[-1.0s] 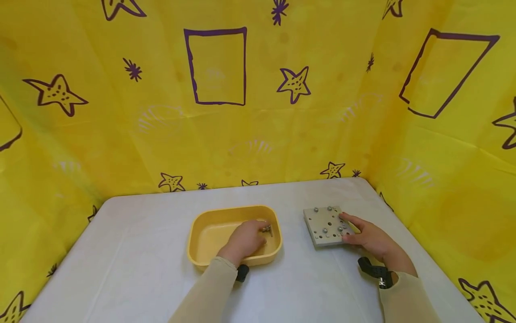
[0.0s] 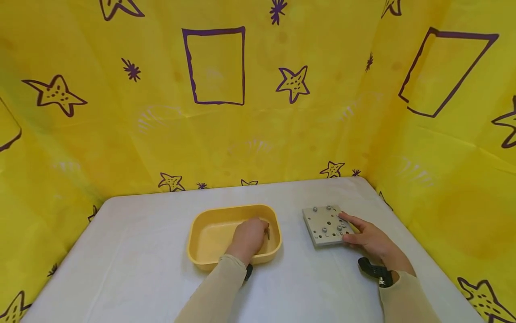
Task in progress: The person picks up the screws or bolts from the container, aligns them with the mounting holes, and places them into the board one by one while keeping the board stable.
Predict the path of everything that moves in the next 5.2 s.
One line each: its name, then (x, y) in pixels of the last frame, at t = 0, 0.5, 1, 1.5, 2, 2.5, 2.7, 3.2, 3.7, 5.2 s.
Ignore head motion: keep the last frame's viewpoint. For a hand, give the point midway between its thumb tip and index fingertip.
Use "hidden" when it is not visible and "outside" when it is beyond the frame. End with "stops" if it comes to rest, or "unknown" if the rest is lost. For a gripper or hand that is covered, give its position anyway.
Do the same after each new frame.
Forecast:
silver screw: hidden (262, 222) (278, 219) (307, 217) (323, 218) (325, 219) (325, 220) stops
left hand: (261, 235) (264, 227) (276, 215) (308, 213) (323, 220) (324, 220) (325, 221) (325, 221) (322, 220) (267, 242)

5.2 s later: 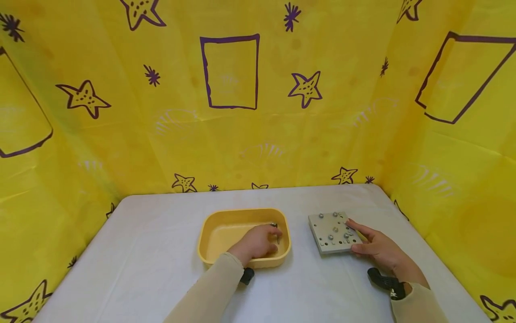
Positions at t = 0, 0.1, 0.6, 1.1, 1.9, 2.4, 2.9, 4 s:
small silver screw: (278, 239) (277, 238) (274, 234) (270, 229) (288, 215) (309, 214) (314, 215) (315, 220)
left hand: (276, 246) (275, 247) (272, 247) (273, 233) (288, 215) (309, 214) (312, 217) (313, 219)

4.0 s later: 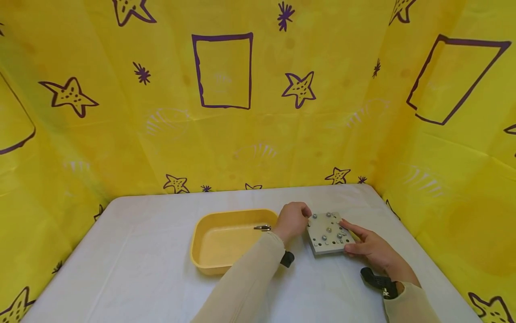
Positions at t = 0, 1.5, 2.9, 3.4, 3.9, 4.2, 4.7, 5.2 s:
small silver screw: hidden hidden hidden hidden hidden (264, 233) (262, 232) (271, 222)
left hand: (307, 219) (265, 231) (264, 237) (261, 235) (261, 238) (262, 240) (260, 237) (270, 222)

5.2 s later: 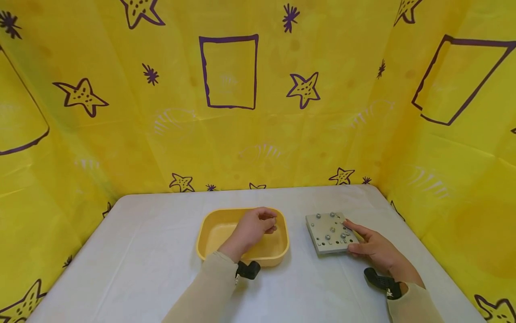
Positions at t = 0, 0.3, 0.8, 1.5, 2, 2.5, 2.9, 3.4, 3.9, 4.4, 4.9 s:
small silver screw: (275, 221) (288, 218) (310, 222) (316, 231) (317, 234) stops
left hand: (273, 221) (287, 216) (310, 221) (315, 233) (316, 236) (316, 236) (315, 238) (314, 226) (268, 229) (261, 232) (257, 235)

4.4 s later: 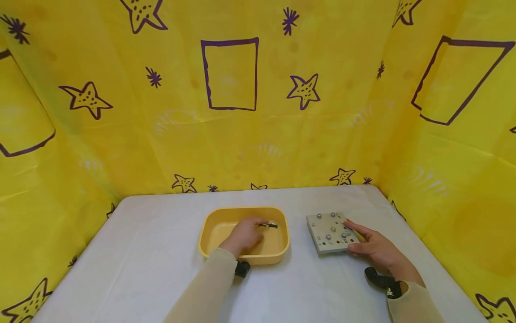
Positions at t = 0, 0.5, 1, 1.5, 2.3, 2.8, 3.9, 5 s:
small silver screw: (262, 225) (260, 227) (259, 225) (266, 220) (315, 228) (324, 235) (323, 239) (318, 242)
left hand: (262, 232) (258, 234) (257, 229) (266, 222) (317, 231) (325, 236) (325, 242) (275, 229)

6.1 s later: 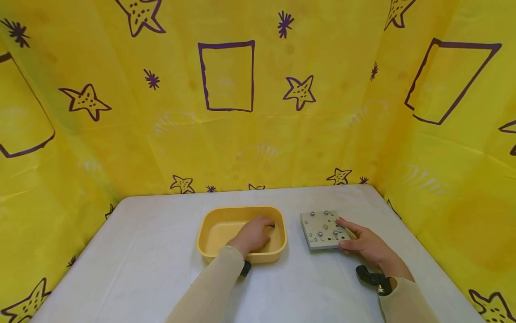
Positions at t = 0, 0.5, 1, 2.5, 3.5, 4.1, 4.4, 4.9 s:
black bolt: (271, 226) (268, 227) (266, 228) (273, 219) (327, 231) (328, 234) stops
left hand: (268, 233) (265, 231) (262, 235) (272, 216) (328, 231) (327, 233) stops

